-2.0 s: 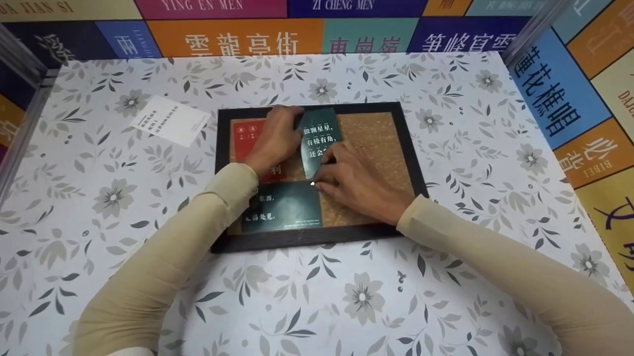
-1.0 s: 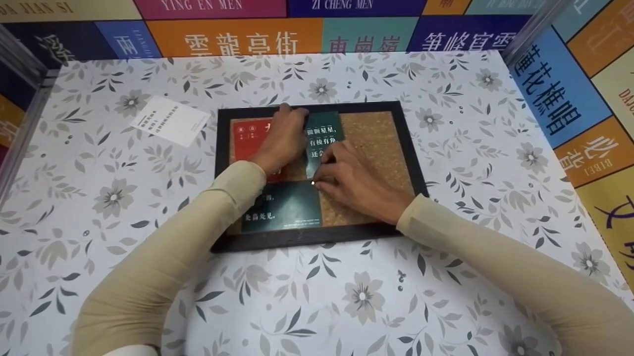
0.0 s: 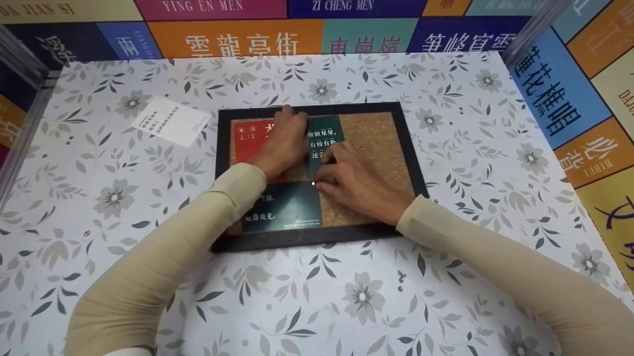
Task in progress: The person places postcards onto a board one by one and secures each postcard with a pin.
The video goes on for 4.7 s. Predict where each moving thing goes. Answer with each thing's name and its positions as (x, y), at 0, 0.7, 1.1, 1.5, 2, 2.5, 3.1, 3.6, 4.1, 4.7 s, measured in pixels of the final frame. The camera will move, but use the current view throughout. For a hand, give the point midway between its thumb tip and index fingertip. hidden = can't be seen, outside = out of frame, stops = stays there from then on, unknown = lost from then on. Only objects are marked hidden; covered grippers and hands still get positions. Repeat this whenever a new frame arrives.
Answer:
left hand: (311, 128) (316, 149) stops

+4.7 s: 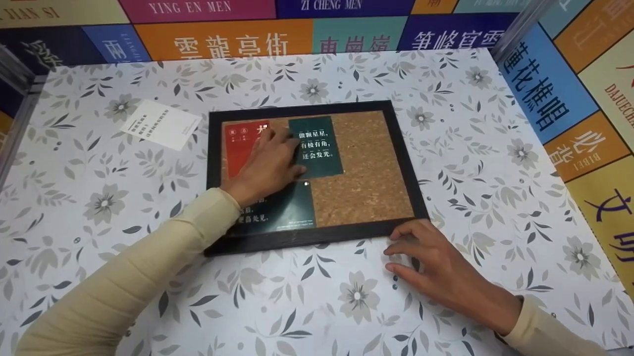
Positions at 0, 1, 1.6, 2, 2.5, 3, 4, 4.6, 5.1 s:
small metal thumbtack: (394, 271) (394, 271) (394, 271) (394, 271) (394, 271) (395, 272) (396, 270) (397, 262) (396, 250)
right hand: (392, 257) (397, 270) (401, 271) (402, 272) (402, 274) (405, 275) (403, 272) (404, 262) (401, 250)

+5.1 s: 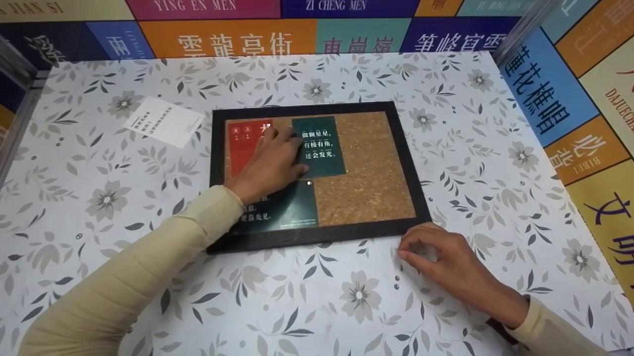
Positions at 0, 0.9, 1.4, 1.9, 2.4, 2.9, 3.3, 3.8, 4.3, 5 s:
small metal thumbtack: (398, 250) (391, 220) (388, 209) (386, 200) (380, 190) (376, 182) (373, 175) (369, 164) (364, 155) (358, 143)
right hand: (404, 250) (400, 218) (394, 206) (393, 196) (387, 186) (384, 179) (380, 171) (377, 161) (371, 152) (365, 141)

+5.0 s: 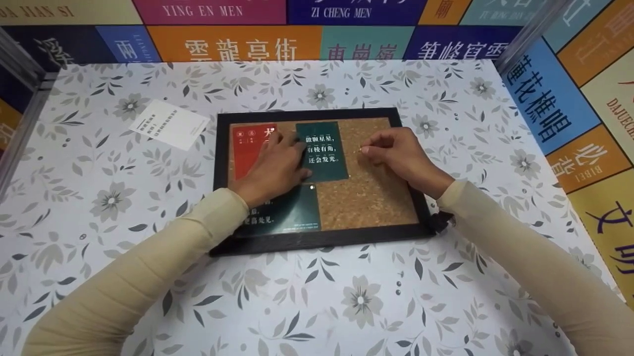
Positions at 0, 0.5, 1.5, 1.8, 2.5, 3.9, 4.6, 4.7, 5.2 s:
small metal thumbtack: (361, 148) (357, 142) (345, 128) (343, 127) (337, 124) stops
right hand: (368, 146) (363, 139) (353, 125) (350, 123) (344, 119) stops

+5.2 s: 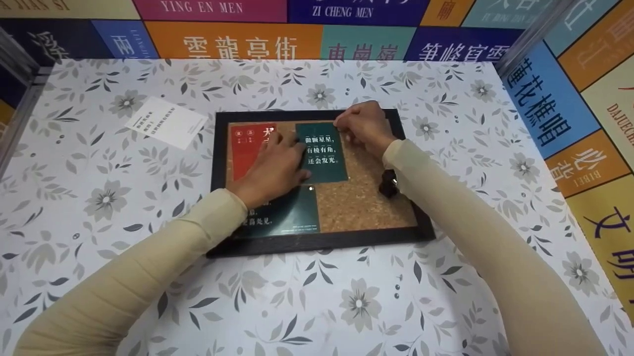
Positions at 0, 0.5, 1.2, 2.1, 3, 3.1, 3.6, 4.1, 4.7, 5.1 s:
left hand: (314, 157) (315, 156) (315, 157) (312, 158) (257, 136) (251, 135) (225, 133) (210, 130) (201, 144) (197, 146)

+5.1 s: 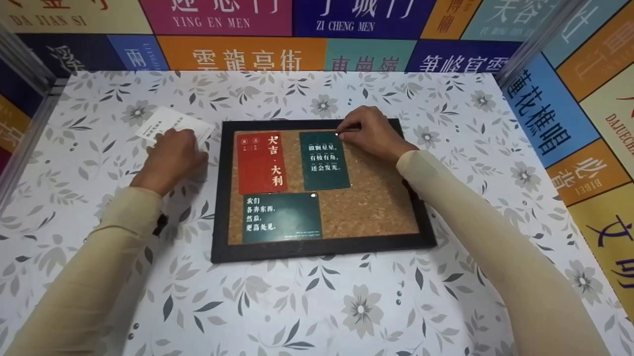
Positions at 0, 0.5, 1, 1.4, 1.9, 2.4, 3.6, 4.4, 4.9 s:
white postcard with black text: (174, 131) (174, 130) (176, 131) (182, 131) (186, 132) stops
left hand: (204, 154) (201, 158) (200, 161) (203, 156) (199, 136) (199, 140) (198, 134) (193, 128) (177, 120)

